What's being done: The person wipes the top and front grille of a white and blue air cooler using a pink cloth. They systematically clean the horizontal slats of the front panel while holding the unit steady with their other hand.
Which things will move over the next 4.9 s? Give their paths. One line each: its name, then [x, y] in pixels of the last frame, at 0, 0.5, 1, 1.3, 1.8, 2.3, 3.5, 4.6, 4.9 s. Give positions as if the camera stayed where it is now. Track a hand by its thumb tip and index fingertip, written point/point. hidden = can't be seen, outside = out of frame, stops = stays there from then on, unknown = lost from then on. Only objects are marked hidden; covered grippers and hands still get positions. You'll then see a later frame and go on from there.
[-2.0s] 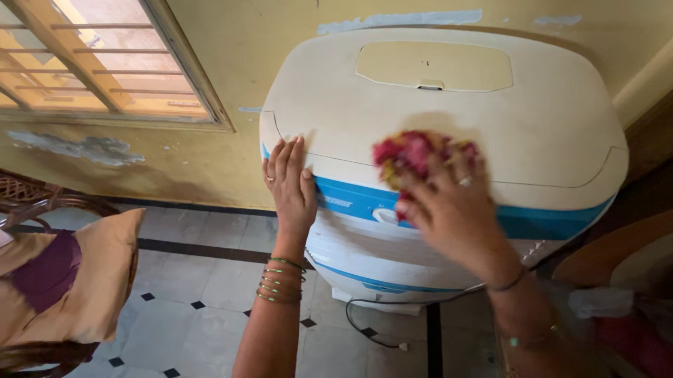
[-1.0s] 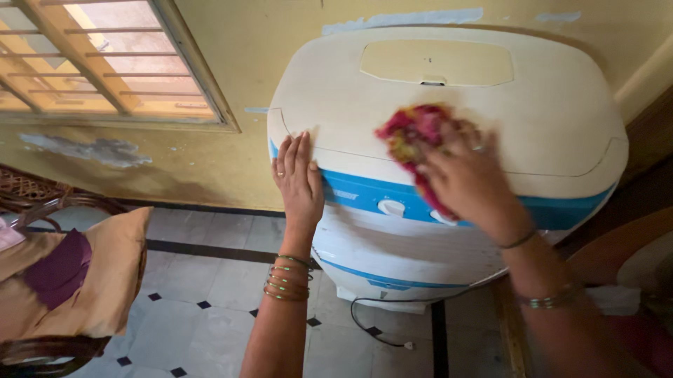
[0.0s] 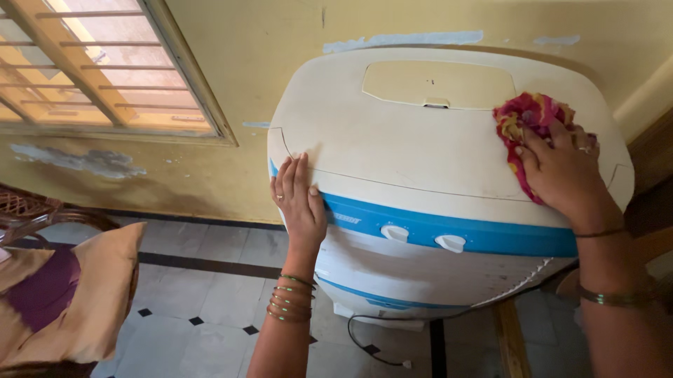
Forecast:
pink and yellow cloth: [530, 129] [527, 132] [522, 131] [525, 131] [524, 129] [524, 129] [518, 127] [399, 187] [482, 205]
left hand: [312, 187]/[303, 155] [316, 186]/[306, 156] [313, 187]/[304, 156] [312, 185]/[302, 155] [313, 186]/[303, 156] [314, 186]/[302, 155] [314, 186]/[302, 157] [298, 212]/[295, 182] [274, 231]/[275, 200]
right hand: [523, 153]/[524, 133] [518, 157]/[518, 138] [509, 155]/[513, 134] [511, 155]/[515, 134] [510, 153]/[516, 135] [510, 155]/[516, 136] [497, 150]/[499, 129] [402, 225]/[401, 196] [481, 247]/[494, 234]

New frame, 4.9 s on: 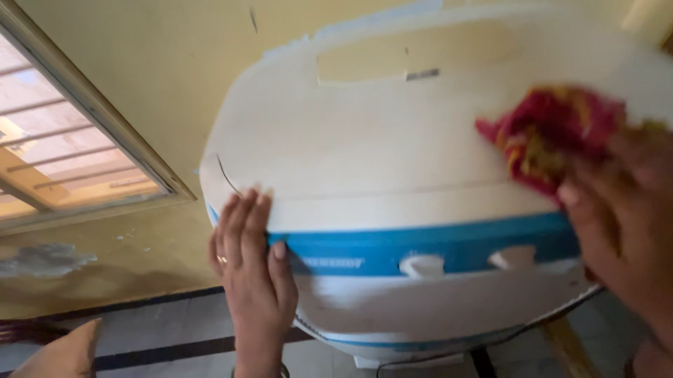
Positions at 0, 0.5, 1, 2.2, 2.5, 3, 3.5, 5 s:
pink and yellow cloth: [552, 136] [499, 209] [428, 245] [364, 270] [435, 276] [352, 264] [592, 236] [509, 233]
left hand: [273, 239]/[264, 195] [280, 220]/[259, 185] [342, 249]/[310, 225] [354, 247]/[315, 213] [356, 251]/[321, 215] [344, 240]/[316, 206] [353, 251]/[312, 212] [354, 251]/[314, 210]
right hand: [571, 192]/[578, 172] [532, 230]/[532, 216] [430, 261]/[411, 245] [375, 283]/[357, 269] [455, 285]/[437, 277] [367, 273]/[348, 261] [586, 246]/[613, 230] [508, 240]/[524, 243]

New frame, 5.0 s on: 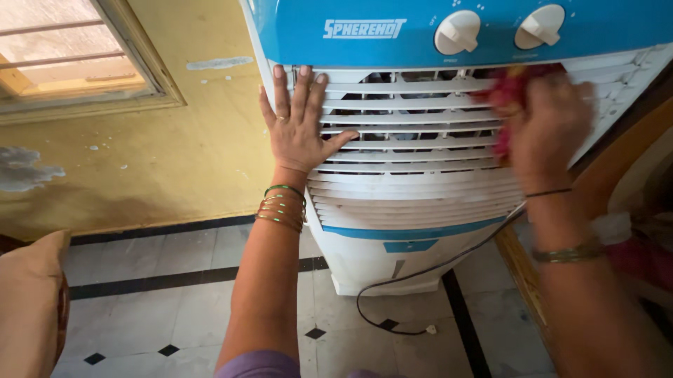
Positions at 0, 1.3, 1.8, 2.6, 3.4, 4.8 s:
pink and yellow cloth: [515, 100] [601, 99] [335, 95] [548, 95] [342, 106] [379, 123]
left hand: [359, 127]/[319, 74] [357, 132]/[314, 73] [355, 127]/[315, 86] [340, 111]/[308, 72] [316, 104]/[295, 67] [287, 111]/[263, 92]
right hand: [513, 110]/[530, 105] [617, 115]/[632, 83] [351, 97]/[349, 81] [566, 102]/[591, 67] [366, 128]/[365, 83] [395, 129]/[401, 112]

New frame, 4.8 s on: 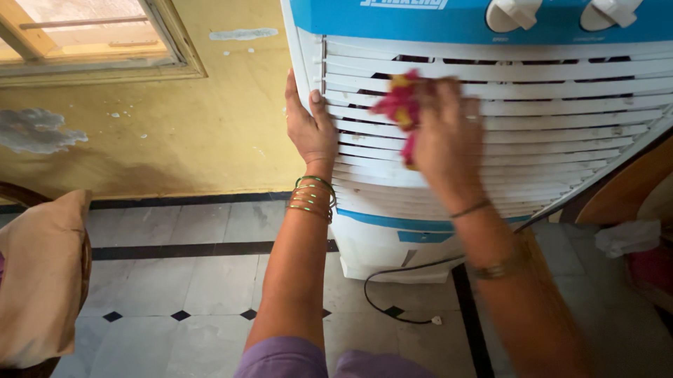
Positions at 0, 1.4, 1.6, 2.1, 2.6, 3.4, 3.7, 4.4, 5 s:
pink and yellow cloth: [405, 108] [521, 108] [510, 112] [493, 117] [507, 113] [644, 119] [544, 115] [547, 128] [469, 124]
right hand: [421, 116]/[429, 98] [520, 117]/[534, 97] [523, 123]/[528, 107] [511, 122]/[514, 106] [531, 121]/[530, 108] [646, 129]/[666, 111] [559, 126]/[565, 106] [541, 129]/[556, 113] [465, 144]/[472, 130]

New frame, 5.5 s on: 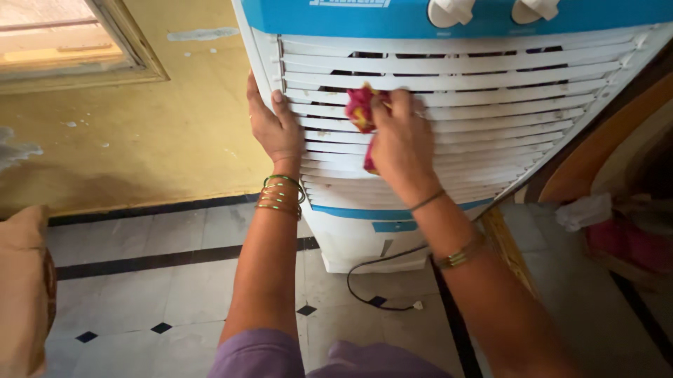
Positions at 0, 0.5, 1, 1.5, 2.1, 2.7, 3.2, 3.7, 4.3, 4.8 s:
pink and yellow cloth: [365, 116] [583, 104] [529, 114] [531, 114] [554, 107] [555, 117] [438, 121] [395, 126] [318, 118] [556, 123]
right hand: [382, 122]/[379, 101] [580, 124]/[585, 109] [551, 130]/[550, 119] [552, 126]/[552, 117] [564, 118]/[562, 107] [550, 130]/[551, 120] [440, 138]/[444, 127] [399, 129]/[405, 122] [334, 126]/[332, 108] [552, 131]/[556, 121]

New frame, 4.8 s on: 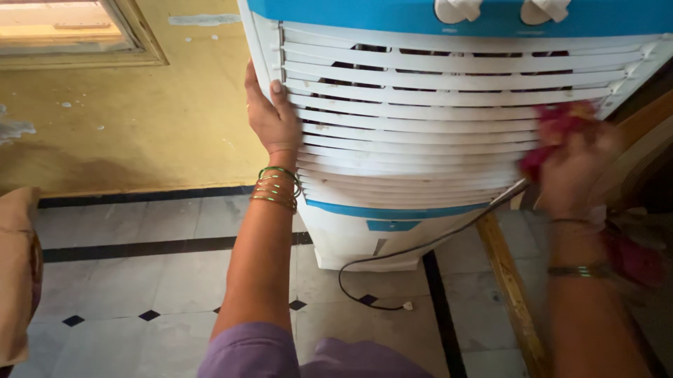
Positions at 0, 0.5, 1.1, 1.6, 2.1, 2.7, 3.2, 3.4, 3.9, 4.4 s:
pink and yellow cloth: [557, 131] [462, 139] [309, 122] [389, 142] [526, 143] [487, 150] [473, 155] [528, 150] [510, 149] [514, 147]
right hand: [553, 139]/[558, 129] [464, 148]/[466, 143] [318, 138]/[318, 131] [402, 143]/[404, 125] [527, 144]/[532, 137] [505, 144]/[510, 138] [491, 152]/[498, 135] [538, 145]/[533, 137] [530, 147]/[531, 136] [525, 145]/[531, 135]

